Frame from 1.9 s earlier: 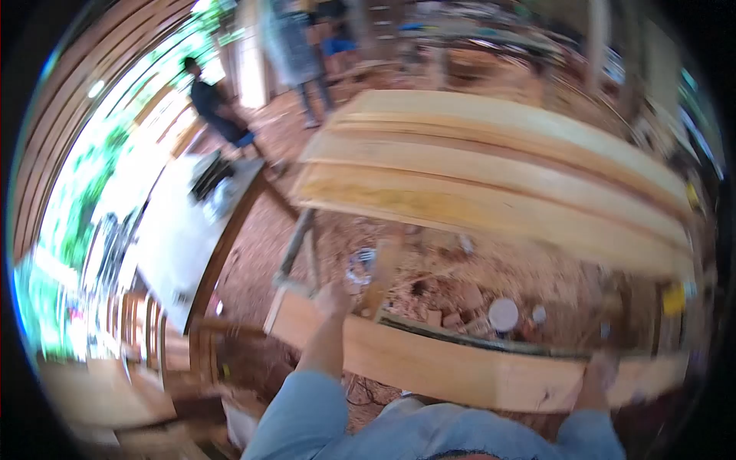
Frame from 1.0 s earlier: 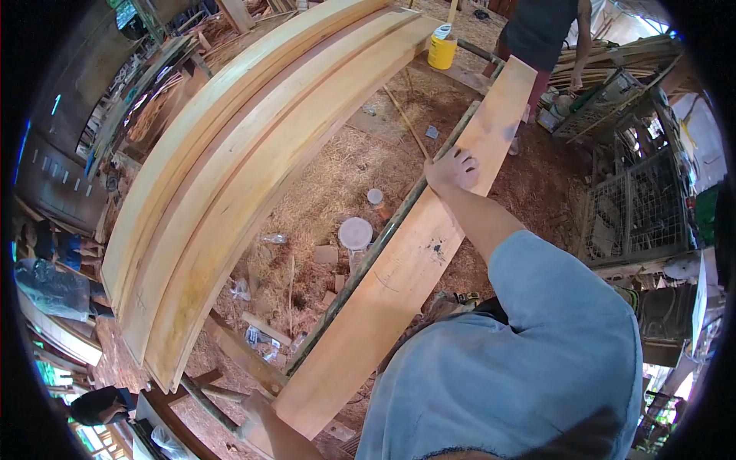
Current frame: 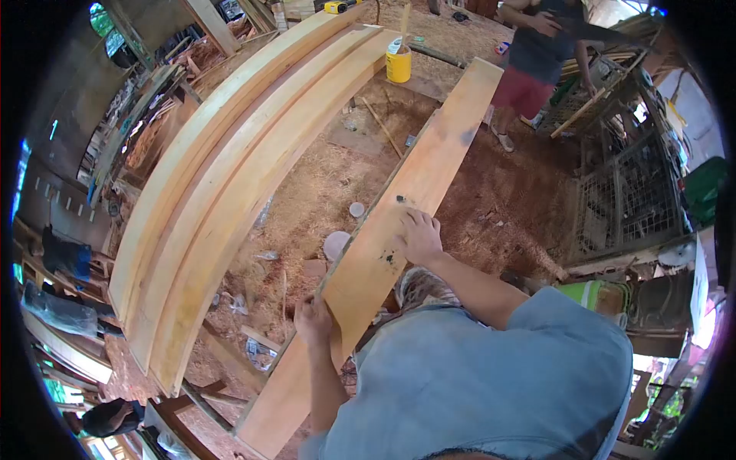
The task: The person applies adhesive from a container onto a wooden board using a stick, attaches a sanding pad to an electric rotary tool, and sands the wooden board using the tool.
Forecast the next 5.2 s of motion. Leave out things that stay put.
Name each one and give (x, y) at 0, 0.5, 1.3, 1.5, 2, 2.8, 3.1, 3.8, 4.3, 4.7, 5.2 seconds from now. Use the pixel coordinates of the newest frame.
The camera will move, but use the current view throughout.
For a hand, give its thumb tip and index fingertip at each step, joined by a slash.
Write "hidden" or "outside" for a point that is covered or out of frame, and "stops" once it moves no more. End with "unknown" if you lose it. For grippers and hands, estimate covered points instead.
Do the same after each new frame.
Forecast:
long wooden plank with dark knots: (385, 236) (371, 255) (376, 245) (376, 235) (400, 200) (400, 233) (399, 233) (394, 229) (415, 207) (417, 177) (422, 189)
left hand: (316, 296)/(311, 297) (387, 196)/(385, 207) (320, 262)/(320, 271) (300, 264)/(299, 283) (294, 260)/(298, 277) (288, 268)/(294, 284) (289, 270)/(295, 286) (310, 247)/(312, 264) (350, 225)/(354, 234) (353, 220)/(359, 230) (362, 236)/(363, 240)
right hand: (398, 232)/(407, 209) (481, 130)/(476, 138) (427, 168)/(423, 172) (422, 190)/(420, 197) (456, 89)/(447, 80) (488, 102)/(480, 96) (455, 76)/(444, 72) (498, 105)/(491, 104) (485, 67)/(474, 55) (483, 72)/(465, 62) (491, 74)/(475, 65)

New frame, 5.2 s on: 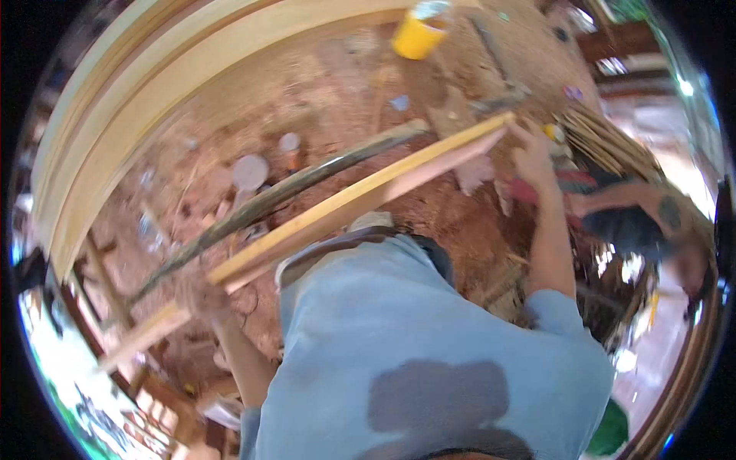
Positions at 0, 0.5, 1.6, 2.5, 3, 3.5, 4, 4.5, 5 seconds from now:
long wooden plank with dark knots: (301, 232) (199, 251) (252, 225) (252, 240) stops
yellow adhesive can: (420, 32) (420, 32) (420, 32) (412, 26) (225, 194) (193, 280) (189, 283) (192, 275) (192, 276)
flat wooden applicator stick: (455, 10) (455, 10) (455, 10) outside (202, 91) (138, 237) (169, 289) (168, 278) (177, 275)
left hand: (200, 267)/(202, 267) (196, 208)/(201, 217) (161, 303)/(166, 290) (202, 297)/(202, 298) (160, 253)/(173, 242) (153, 295)/(167, 267) (142, 292)/(159, 265) (147, 275)/(169, 261) (146, 275)/(174, 270)
right hand: (520, 146)/(512, 116) (464, 128)/(479, 120) (427, 153)/(420, 154) (404, 29)/(423, 11) (234, 220)/(215, 173) (208, 292)/(198, 281) (148, 272)/(147, 262) (175, 272)/(174, 271) (193, 241)/(180, 263)

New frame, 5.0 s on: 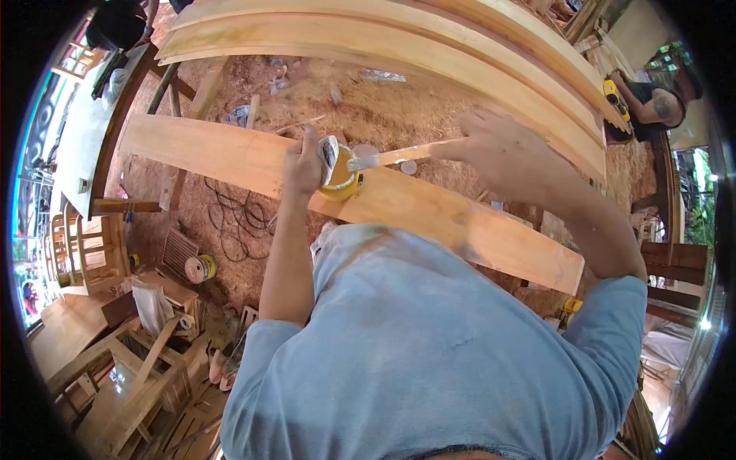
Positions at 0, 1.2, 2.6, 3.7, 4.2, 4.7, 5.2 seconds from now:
flat wooden applicator stick: (408, 153) (407, 163) (401, 179) (390, 168) (399, 157) (407, 147) (416, 137)
left hand: (307, 125)/(326, 149) (319, 113)/(329, 141) (302, 122)/(330, 134) (334, 116)/(343, 138) (345, 124)/(348, 132) (351, 138)/(349, 130) (333, 113)/(339, 135)
right hand: (479, 154)/(440, 151) (464, 164)/(447, 154) (442, 203)/(430, 183) (440, 170)/(420, 160) (493, 155)/(487, 133) (418, 152)/(394, 143) (462, 151)/(443, 133)

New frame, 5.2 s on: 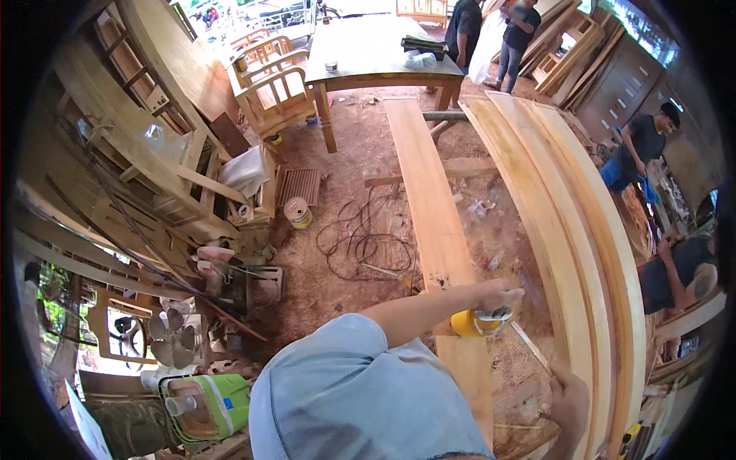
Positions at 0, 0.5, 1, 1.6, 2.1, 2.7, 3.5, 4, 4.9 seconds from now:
yellow adhesive can: (477, 321) (476, 321) (478, 320) (479, 319) (490, 315) (486, 312) stops
flat wooden applicator stick: (535, 351) (519, 342) (523, 343) (524, 361) (529, 368) (508, 350) (551, 373) (519, 375) (515, 375)
left hand: (522, 290)/(504, 301) (522, 293)/(502, 301) (522, 292)/(507, 298) (518, 288)/(500, 302) (506, 276)/(494, 293) (505, 270)/(491, 291) (505, 271)/(506, 267) (524, 332)/(515, 316) (525, 315)/(518, 303)
right hand: (549, 381)/(552, 364) (534, 355)/(532, 348) (541, 360)/(541, 356) (538, 387)/(542, 373) (527, 387)/(525, 377) (518, 376)/(519, 361) (531, 399)/(541, 388) (499, 390)/(501, 391) (498, 387)/(502, 389)

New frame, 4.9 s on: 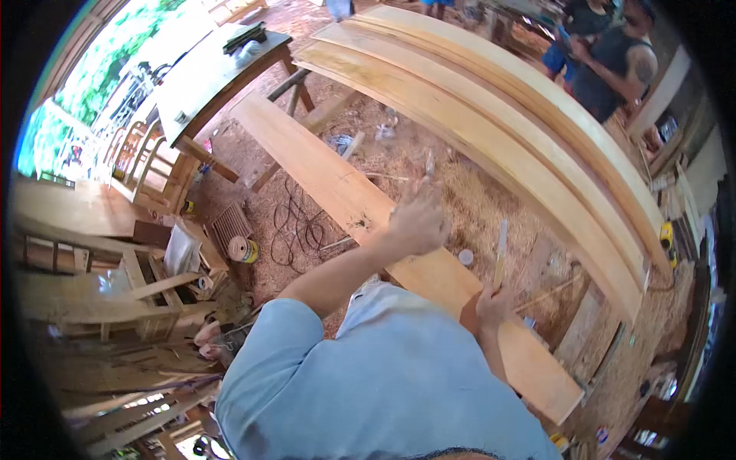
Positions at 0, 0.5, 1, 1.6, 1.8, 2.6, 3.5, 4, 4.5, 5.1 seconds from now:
yellow adhesive can: (401, 223) (401, 223) (389, 231) (391, 235) (394, 229) (393, 218) (275, 291) (212, 322) (203, 311) (196, 293)
flat wooden applicator stick: (500, 259) (435, 190) (390, 168) (378, 169) (372, 160) (367, 154) (231, 265) (190, 309) (172, 311) (167, 289)
left hand: (451, 203)/(439, 196) (309, 198)/(312, 196) (277, 284)/(278, 290) (293, 290)/(291, 294) (279, 300)/(278, 311) (281, 354)/(279, 356) (266, 324)/(271, 327) (214, 318)/(230, 309) (202, 306)/(209, 300) (190, 297)/(198, 289)
right hand: (491, 280)/(498, 279) (451, 232)/(458, 215) (402, 206)/(414, 187) (388, 230)/(405, 183) (390, 222)/(405, 176) (385, 205)/(391, 161) (280, 285)/(274, 246) (224, 328)/(197, 299) (202, 310)/(187, 295) (182, 295)/(188, 285)

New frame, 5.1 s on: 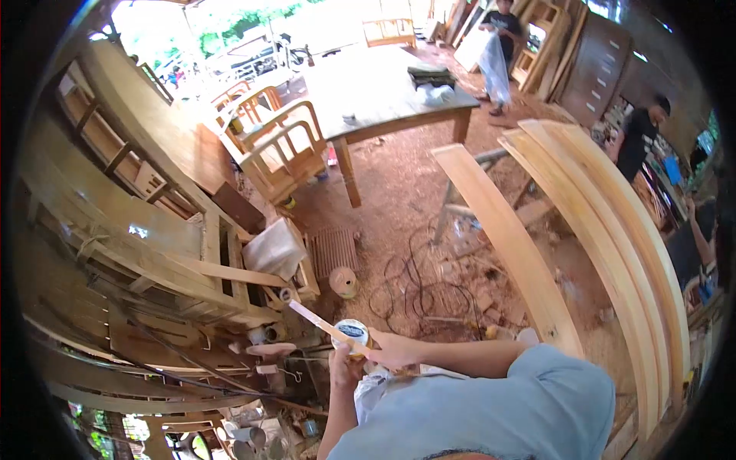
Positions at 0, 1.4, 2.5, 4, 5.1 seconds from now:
yellow adhesive can: (351, 340) (232, 326) (251, 357) outside hidden
flat wooden applicator stick: (331, 330) (224, 331) (249, 366) outside hidden
left hand: (345, 344)/(354, 336) (220, 328)/(226, 324) (243, 367)/(249, 360) outside unknown
right hand: (367, 352)/(364, 337) (415, 266)/(418, 274) (393, 260)/(399, 261) (341, 373)/(342, 379) (447, 402)/(450, 408)

